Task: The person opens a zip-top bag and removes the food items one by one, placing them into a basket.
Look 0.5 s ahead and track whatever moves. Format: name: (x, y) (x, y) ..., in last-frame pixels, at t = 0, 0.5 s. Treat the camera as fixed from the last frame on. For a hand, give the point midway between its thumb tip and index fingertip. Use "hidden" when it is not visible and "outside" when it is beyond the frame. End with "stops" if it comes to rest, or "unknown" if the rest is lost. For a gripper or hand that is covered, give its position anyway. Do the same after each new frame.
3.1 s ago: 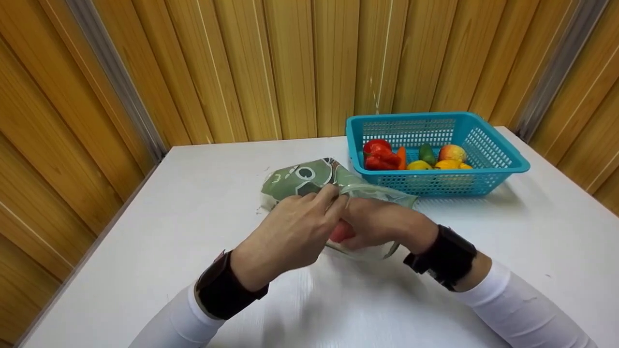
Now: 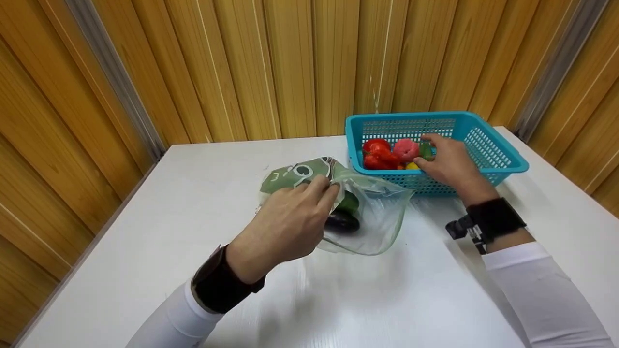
right hand: (423, 152) (412, 144)

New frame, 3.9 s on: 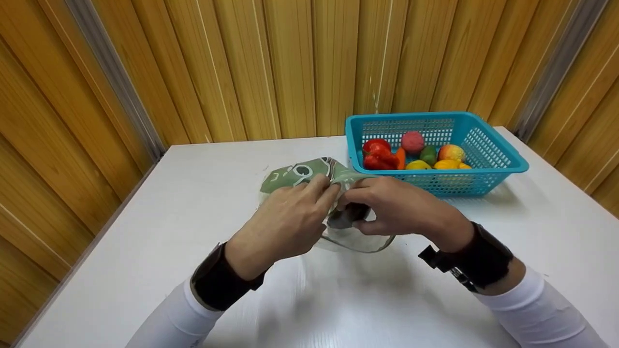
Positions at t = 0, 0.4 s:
dark purple eggplant: (349, 215) (359, 204)
right hand: (353, 223) (367, 207)

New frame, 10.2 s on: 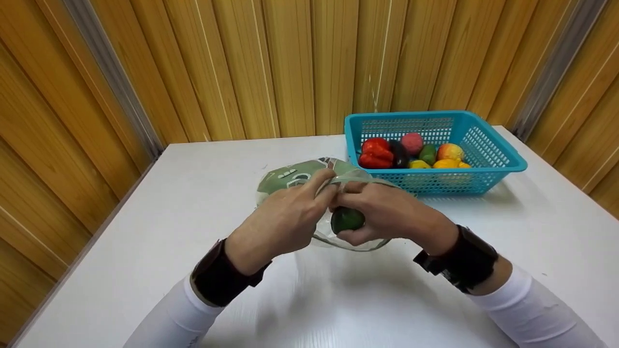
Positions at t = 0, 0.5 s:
dark green avocado: (347, 219) (369, 186)
left hand: (329, 203) (319, 195)
right hand: (338, 225) (359, 191)

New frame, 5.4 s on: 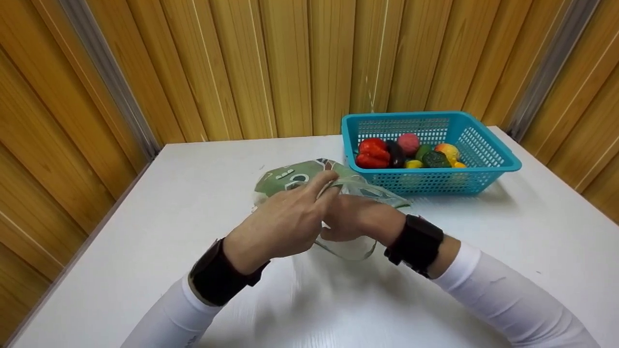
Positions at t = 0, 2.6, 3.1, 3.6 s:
clear zip-top bag with green print: (327, 196) (317, 188) (322, 192) (317, 194)
green bell pepper: hidden hidden (317, 208) (335, 206)
left hand: (332, 204) (320, 189) stops
right hand: (320, 223) (313, 205) (314, 212) (333, 221)

